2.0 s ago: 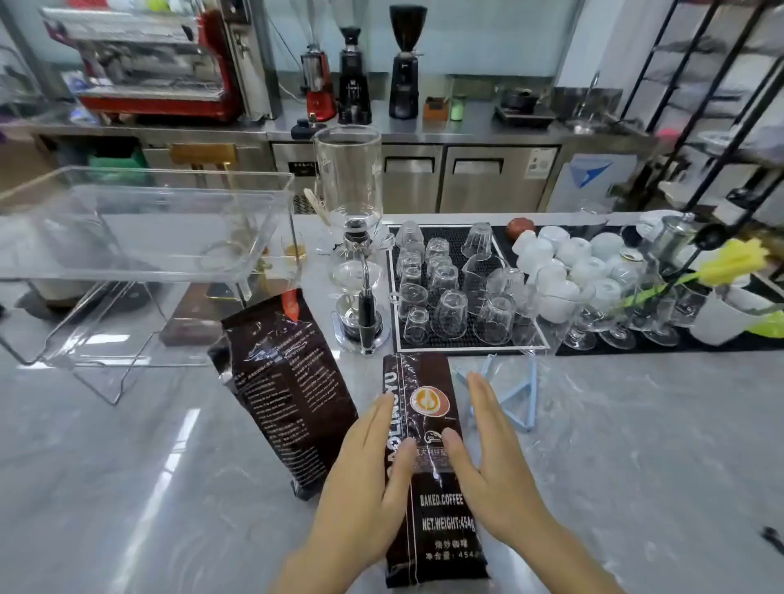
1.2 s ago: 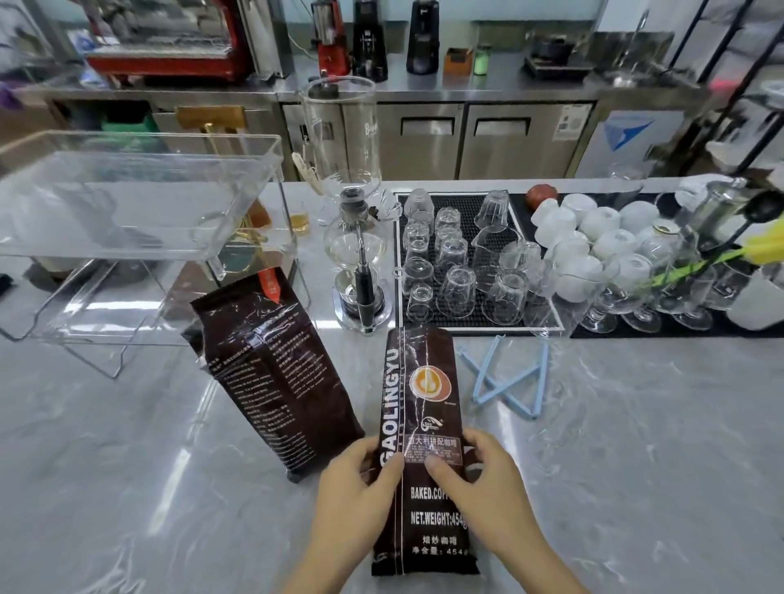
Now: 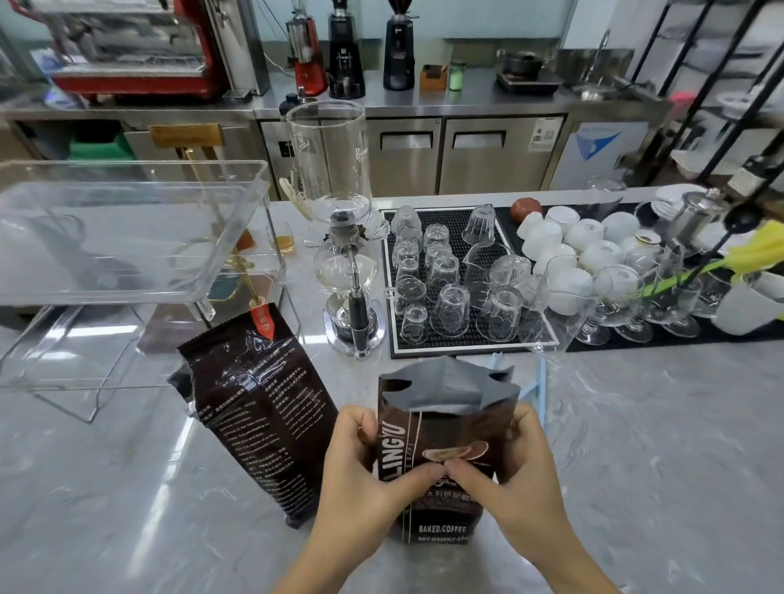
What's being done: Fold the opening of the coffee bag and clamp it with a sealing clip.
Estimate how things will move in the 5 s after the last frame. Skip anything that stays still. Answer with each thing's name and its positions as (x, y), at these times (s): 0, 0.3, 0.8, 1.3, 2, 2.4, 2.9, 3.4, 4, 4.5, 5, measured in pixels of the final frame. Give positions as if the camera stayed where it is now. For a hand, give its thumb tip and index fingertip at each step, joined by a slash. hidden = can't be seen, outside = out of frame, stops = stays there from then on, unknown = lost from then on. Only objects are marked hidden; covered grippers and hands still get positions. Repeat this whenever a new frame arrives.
dark brown coffee bag with latte logo: (441, 456) (438, 448) (437, 453) (437, 445) (432, 468) (432, 459) (438, 480) (439, 468) (446, 467) (448, 457) (447, 452)
left hand: (441, 469)/(384, 434) (445, 455)/(431, 428) (413, 398)/(424, 412) (388, 392)/(402, 371) (369, 403)/(395, 396) (403, 400)/(403, 389) (408, 444)/(421, 446) (393, 436)/(380, 478) (429, 419)/(437, 428) (417, 409)/(440, 407) (384, 388)/(421, 374)
right hand: (449, 465)/(480, 427) (440, 449)/(439, 436) (472, 400)/(440, 404) (475, 396)/(460, 380) (478, 400)/(463, 397) (455, 396)/(445, 386) (451, 438)/(440, 440) (464, 435)/(449, 449) (458, 420)/(448, 414) (454, 415)/(453, 408) (480, 391)/(471, 372)

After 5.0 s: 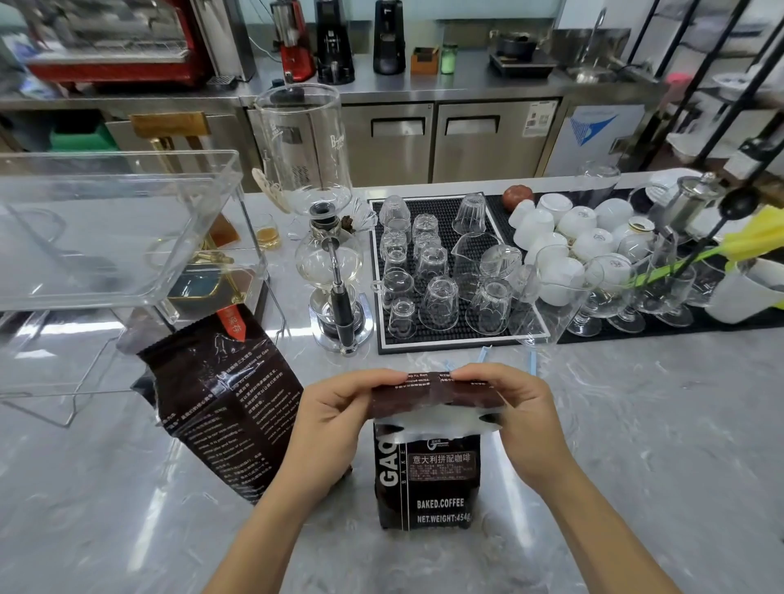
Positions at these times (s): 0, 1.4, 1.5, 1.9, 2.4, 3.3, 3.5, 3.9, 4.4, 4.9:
dark brown coffee bag with latte logo: (429, 456) (431, 461) (431, 462) (428, 461) (428, 451) (433, 457) (435, 461) (424, 469) (429, 473) (431, 478)
left hand: (366, 388)/(402, 374) (420, 380)/(400, 397) (416, 377)/(398, 394) (388, 370)/(392, 395) (375, 381)/(387, 391) (429, 440)/(422, 425) (420, 436)/(430, 428) (416, 442)/(419, 432) (417, 443)/(420, 435) (417, 449)/(417, 439)
right hand: (466, 389)/(453, 371) (436, 377)/(450, 397) (439, 378)/(452, 398) (454, 375)/(452, 393) (471, 382)/(464, 399) (431, 444)/(433, 429) (436, 441)/(438, 434) (424, 448)/(427, 439) (426, 443)/(427, 435) (429, 445)/(427, 442)

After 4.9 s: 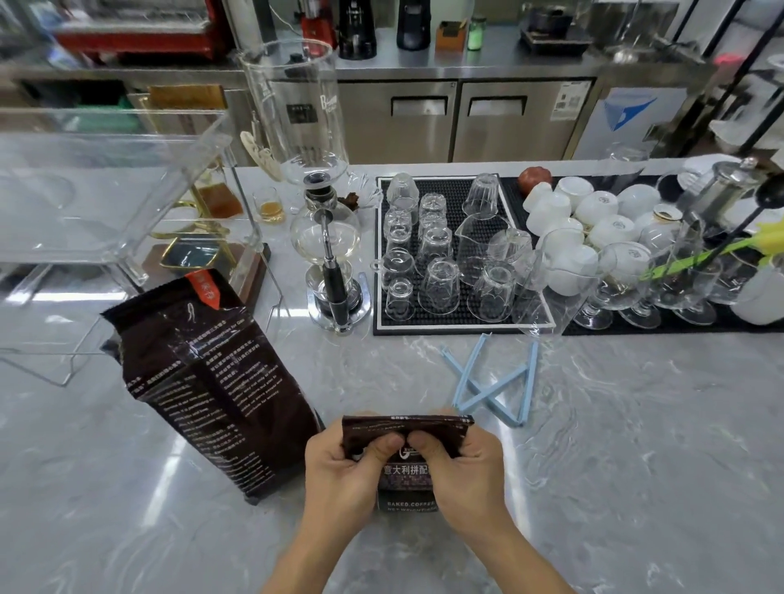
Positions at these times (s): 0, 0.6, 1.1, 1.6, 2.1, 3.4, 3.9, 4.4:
light blue sealing clip: (480, 380) (480, 380) (480, 380) (480, 380) (480, 376) (455, 391) (432, 391) (417, 402)
left hand: (395, 433)/(396, 423) (399, 421)/(406, 407) (410, 423)/(409, 410) (408, 426)/(405, 413) (403, 424)/(384, 430) (368, 426)/(342, 409) (367, 434)/(348, 430) (377, 429)/(349, 431)
right hand: (408, 430)/(404, 426) (406, 427)/(405, 417) (444, 422)/(415, 406) (469, 405)/(470, 400) (448, 399)/(456, 395) (487, 424)/(481, 420) (464, 416)/(471, 396) (443, 425)/(436, 389)

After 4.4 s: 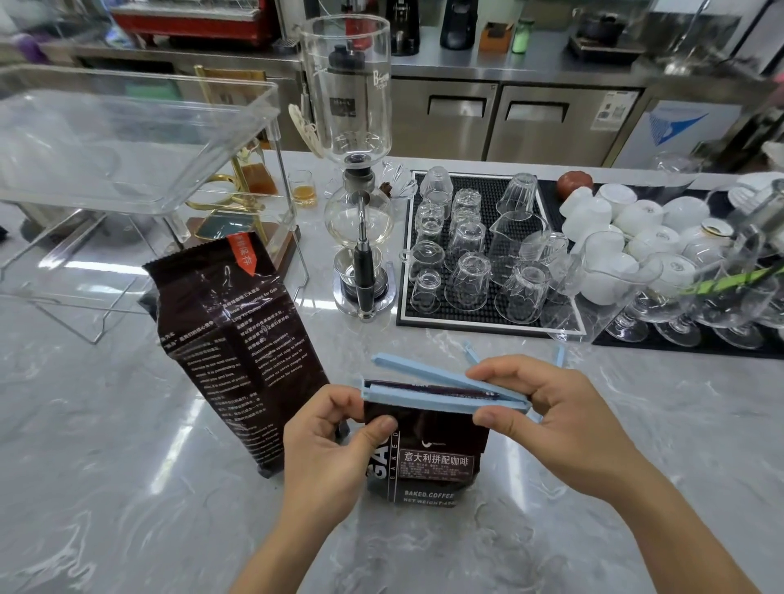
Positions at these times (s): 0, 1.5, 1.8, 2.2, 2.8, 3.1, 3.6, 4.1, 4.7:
dark brown coffee bag with latte logo: (424, 448) (434, 454) (433, 456) (434, 455) (434, 461) stops
light blue sealing clip: (446, 388) (434, 395) (435, 397) (435, 396) (434, 404) (435, 409) stops
left hand: (399, 414)/(371, 412) (407, 433)/(378, 433) (399, 434)/(382, 434) (410, 430)/(392, 413) (416, 404)/(403, 383) (412, 409)/(403, 392) (374, 391)/(383, 373) (378, 398)/(385, 387) (413, 408)/(401, 386)
right hand: (472, 415)/(467, 377) (457, 406)/(455, 386) (458, 406)/(451, 387) (455, 405)/(451, 384) (459, 413)/(452, 388) (462, 417)/(454, 392) (465, 411)/(456, 391) (464, 417)/(456, 392) (449, 423)/(451, 397)

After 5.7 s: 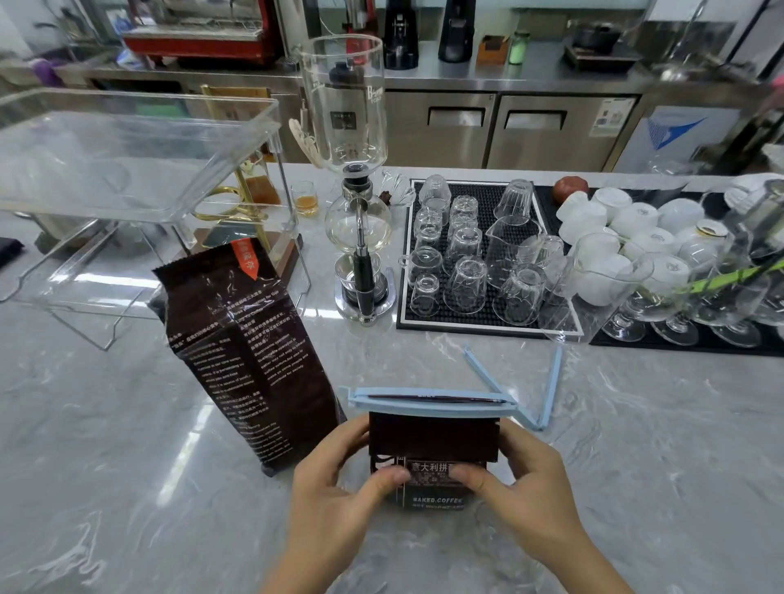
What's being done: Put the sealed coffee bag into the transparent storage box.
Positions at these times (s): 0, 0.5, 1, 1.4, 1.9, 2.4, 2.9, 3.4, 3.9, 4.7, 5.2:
dark brown coffee bag with latte logo: (432, 453) (431, 448) (413, 424) (332, 408) (121, 423) (5, 411) (56, 355) (92, 293) (99, 237) (112, 235) (97, 240)
light blue sealing clip: (431, 402) (430, 398) (398, 337) (283, 296) outside outside outside (6, 193) (29, 158) (54, 164) (41, 171)
left hand: (406, 466)/(385, 407) (395, 500)/(375, 455) (406, 516)/(362, 425) (341, 522)/(266, 411) (130, 561)/outside (8, 538)/outside (10, 475)/outside (54, 369)/outside (41, 305)/(20, 223) (45, 293)/(54, 227) (40, 291)/(37, 222)
right hand: (447, 463)/(460, 416) (451, 500)/(468, 458) (420, 504)/(440, 434) (342, 555)/(363, 402) (150, 559)/(102, 426) outside (41, 456)/(58, 321) (80, 365)/(82, 264) (94, 301)/(43, 243) (90, 289)/(57, 242) (68, 295)/(90, 234)

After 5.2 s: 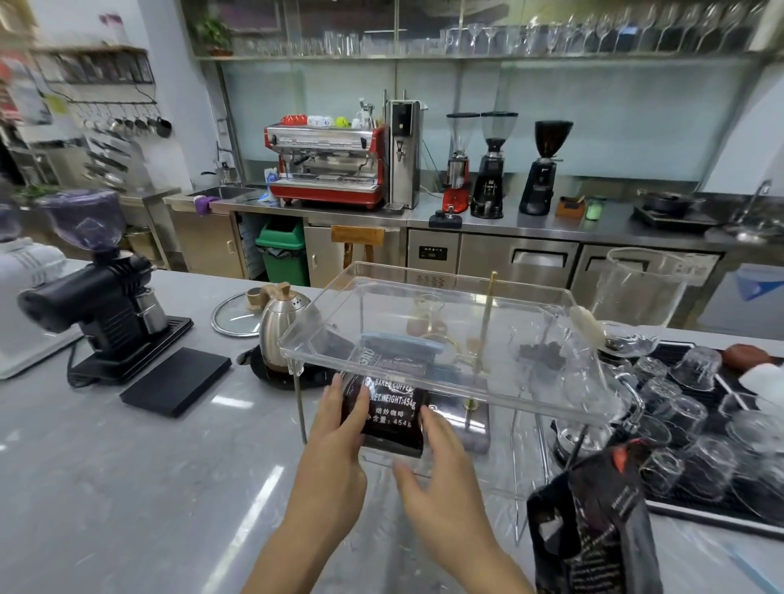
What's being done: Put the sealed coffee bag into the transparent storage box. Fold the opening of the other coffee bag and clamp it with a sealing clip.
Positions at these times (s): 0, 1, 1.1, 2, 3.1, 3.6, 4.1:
dark brown coffee bag with red tag: (598, 533) (598, 533) (598, 533) (605, 588) outside outside outside
light blue sealing clip: (402, 343) (423, 361) (423, 361) hidden hidden hidden hidden
left hand: (346, 442)/(366, 379) outside outside outside outside outside outside
right hand: (393, 455)/(412, 396) outside outside outside/(646, 589) outside outside outside

